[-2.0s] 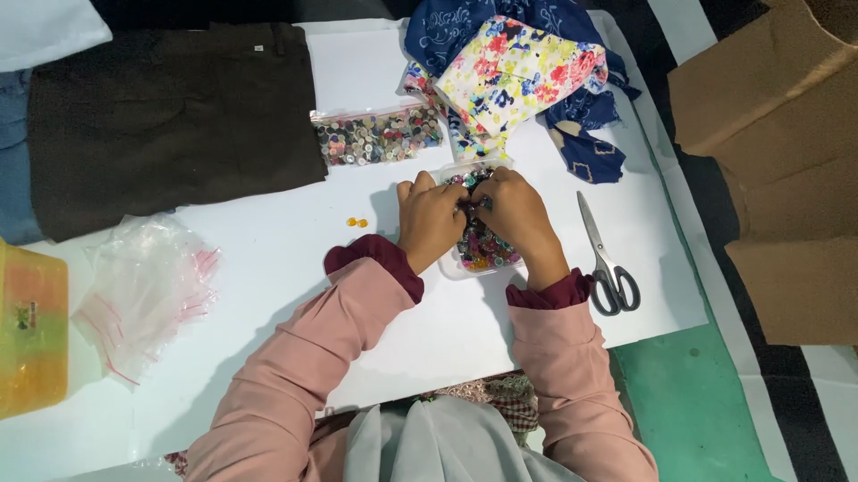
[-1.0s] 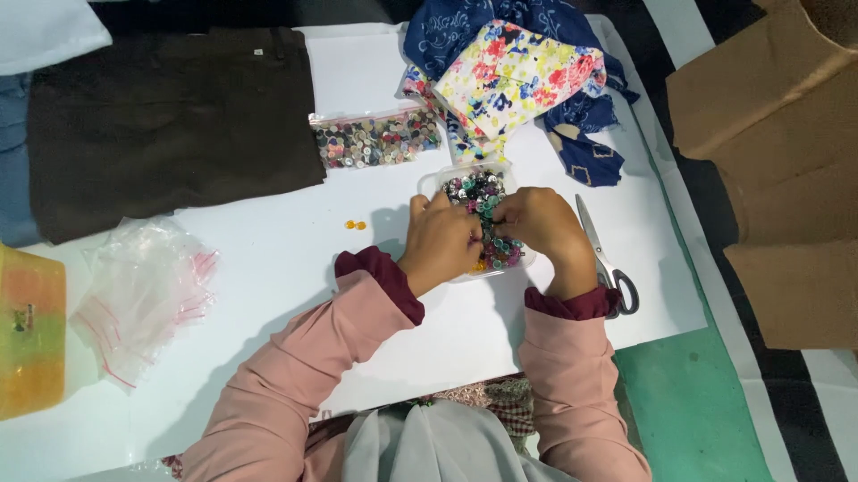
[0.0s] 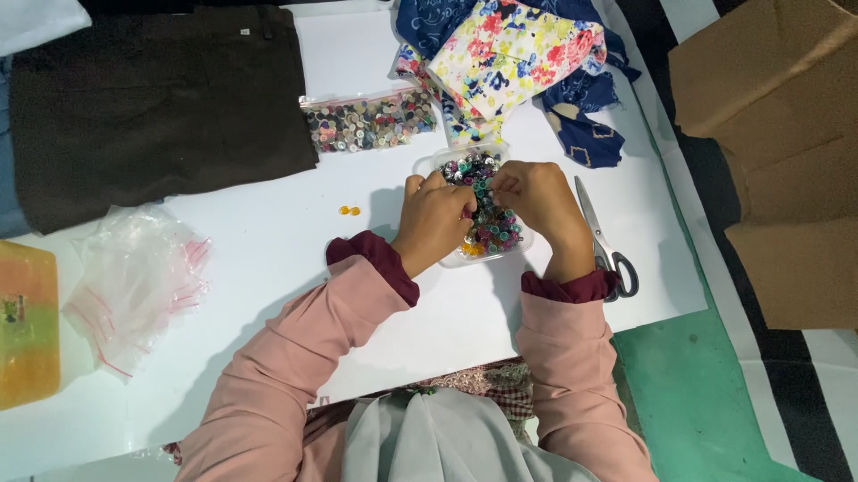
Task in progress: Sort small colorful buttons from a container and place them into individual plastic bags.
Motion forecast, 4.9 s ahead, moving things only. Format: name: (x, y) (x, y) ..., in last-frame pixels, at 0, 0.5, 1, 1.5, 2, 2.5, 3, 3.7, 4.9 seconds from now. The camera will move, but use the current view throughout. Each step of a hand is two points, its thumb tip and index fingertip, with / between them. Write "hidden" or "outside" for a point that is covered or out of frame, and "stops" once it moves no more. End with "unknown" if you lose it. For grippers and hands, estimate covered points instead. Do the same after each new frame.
left hand: (466, 220)/(468, 210) (467, 236)/(468, 235) (466, 233)/(465, 229) (398, 214)/(398, 211) (351, 222)/(348, 215) (352, 216)/(350, 201) (353, 215)/(351, 198) (469, 218)/(472, 216) (451, 229)/(453, 225)
right hand: (499, 203)/(493, 189) (501, 201)/(498, 190) (501, 200)/(498, 191) (477, 154)/(477, 141) (372, 215)/(368, 206) (371, 209)/(367, 198) (372, 205)/(367, 192) (490, 224)/(484, 220) (482, 221)/(482, 210)

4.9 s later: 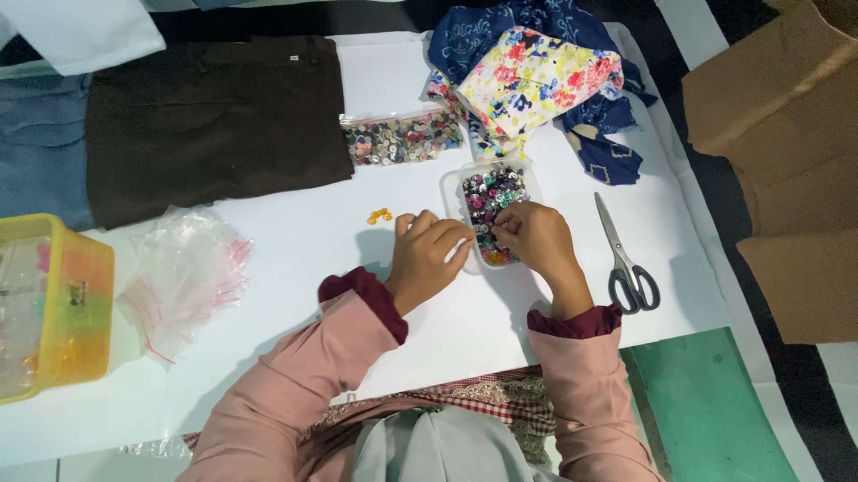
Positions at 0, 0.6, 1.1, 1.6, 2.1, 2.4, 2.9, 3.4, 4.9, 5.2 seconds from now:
left hand: (469, 240)/(472, 235) (368, 227)/(373, 222) (376, 230)/(376, 222) (380, 232)/(376, 214) (373, 229)/(374, 207) (372, 232)/(372, 211) (379, 225)/(381, 209) (475, 235)/(476, 231) (487, 222)/(487, 225) (485, 224)/(486, 226)
right hand: (499, 234)/(498, 224) (403, 211)/(400, 203) (402, 220)/(400, 214) (403, 216)/(392, 207) (402, 217)/(385, 201) (404, 218)/(387, 199) (404, 215)/(386, 196) (507, 228)/(505, 219) (518, 229)/(514, 224) (516, 230)/(511, 224)

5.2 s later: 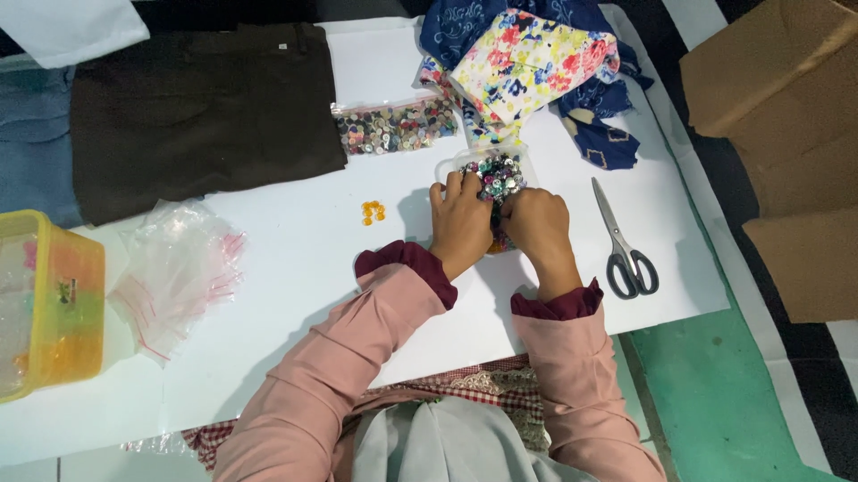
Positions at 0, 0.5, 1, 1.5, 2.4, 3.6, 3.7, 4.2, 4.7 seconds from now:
left hand: (480, 218)/(481, 220) (489, 211)/(490, 207) (470, 216)/(467, 215) (371, 227)/(367, 229) (371, 229)/(370, 229) (377, 228)/(367, 226) (375, 227)/(368, 228) (372, 229)/(367, 231) (379, 226)/(376, 226)
right hand: (511, 224)/(507, 218) (508, 198)/(509, 190) (506, 178)/(510, 173) (400, 220)/(393, 211) (396, 220)/(389, 210) (395, 224)/(388, 217) (396, 224)/(389, 216) stops

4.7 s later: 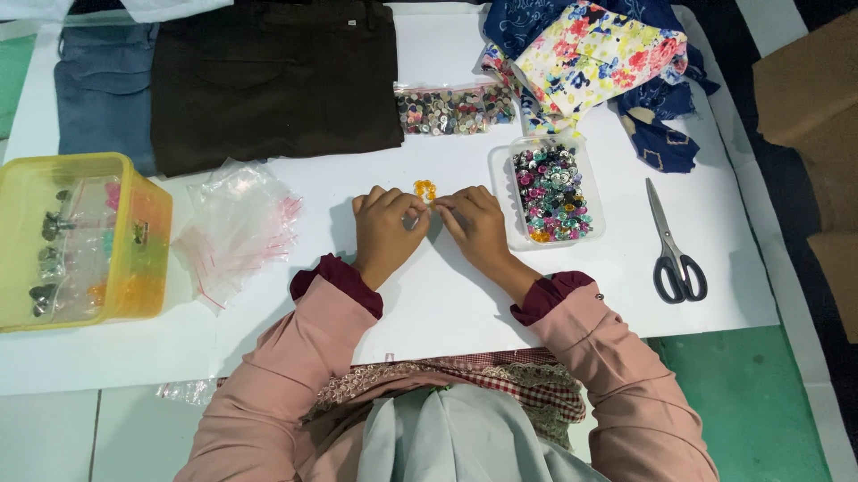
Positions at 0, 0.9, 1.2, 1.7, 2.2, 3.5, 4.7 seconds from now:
small clear zip bag: hidden hidden hidden hidden (213, 273) (364, 140) (379, 165)
left hand: (422, 213)/(420, 213) (417, 196)/(422, 186) (283, 212)/(276, 196) (234, 287)/(208, 265) (197, 291)/(195, 287) (366, 148)/(351, 153) (400, 173)/(382, 142)
right hand: (439, 205)/(436, 204) (521, 150)/(523, 158) (560, 151)/(561, 150) (295, 207)/(284, 203) (237, 274)/(230, 264) (372, 118)/(369, 109) (385, 163)/(380, 158)

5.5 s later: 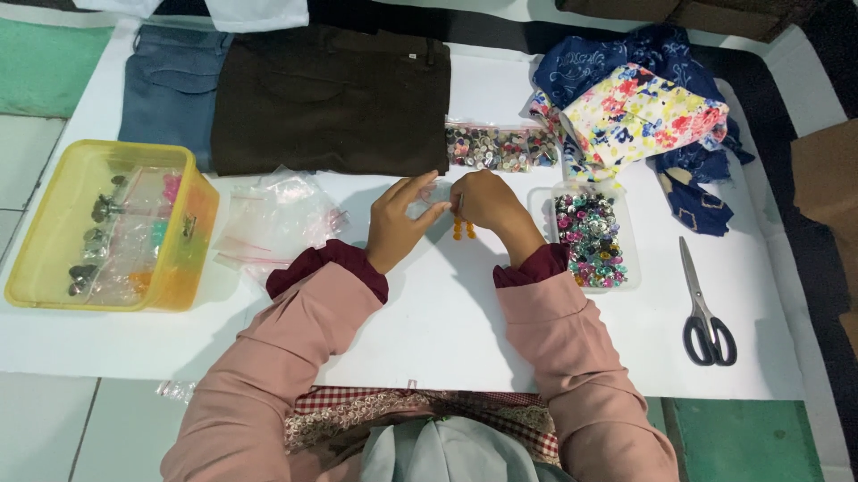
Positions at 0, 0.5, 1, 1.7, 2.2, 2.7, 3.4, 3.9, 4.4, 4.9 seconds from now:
orange button: (457, 221) (457, 221) (457, 221) (454, 191) (452, 165) hidden hidden hidden hidden hidden
orange button: (469, 219) (469, 219) (469, 219) (460, 190) (452, 165) hidden hidden hidden hidden hidden
orange button: (457, 228) (457, 228) (457, 228) (457, 228) (457, 228) (457, 228) (454, 201) (450, 178) hidden hidden
orange button: (471, 226) (471, 226) (471, 226) (471, 226) (471, 226) (471, 226) (459, 198) (451, 178) hidden hidden
left hand: (448, 205)/(437, 173) (444, 204)/(423, 155) (440, 199)/(418, 153) (443, 201)/(424, 157) (442, 200)/(424, 155) (448, 205)/(426, 158) (446, 203)/(425, 158) (444, 204)/(423, 158) (442, 199)/(419, 155) (440, 197)/(416, 155)
right hand: (464, 214)/(454, 210) (437, 177)/(438, 164) (464, 181)/(458, 178) (457, 222)/(450, 217) (451, 167)/(454, 150) (439, 179)/(437, 163) (471, 232)/(455, 224) (451, 184)/(447, 170) (468, 227)/(470, 210) (466, 241)/(456, 234)

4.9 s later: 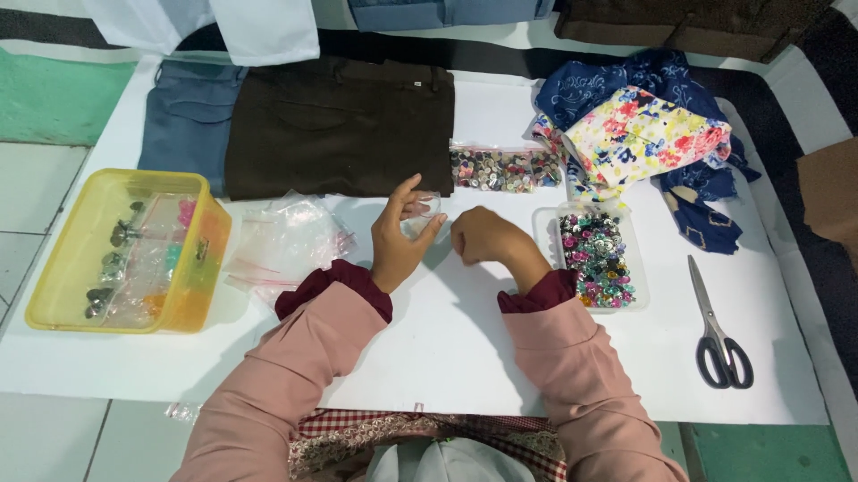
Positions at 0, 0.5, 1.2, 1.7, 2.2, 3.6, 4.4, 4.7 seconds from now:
small clear zip bag: (421, 214) (418, 206) (246, 261) (145, 295) (183, 301) hidden hidden hidden
left hand: (443, 217)/(419, 177) (438, 212)/(411, 169) (256, 261)/(245, 263) (119, 305)/(84, 290) (162, 309)/(167, 303) (304, 256)/(299, 239) (577, 270)/(580, 263) (579, 259)/(577, 262)
right hand: (470, 259)/(460, 253) (420, 204)/(433, 177) (246, 255)/(235, 192) (177, 297)/(129, 258) (213, 295)/(207, 303) (375, 199)/(365, 194) (625, 304)/(620, 287) (624, 292)/(620, 278)

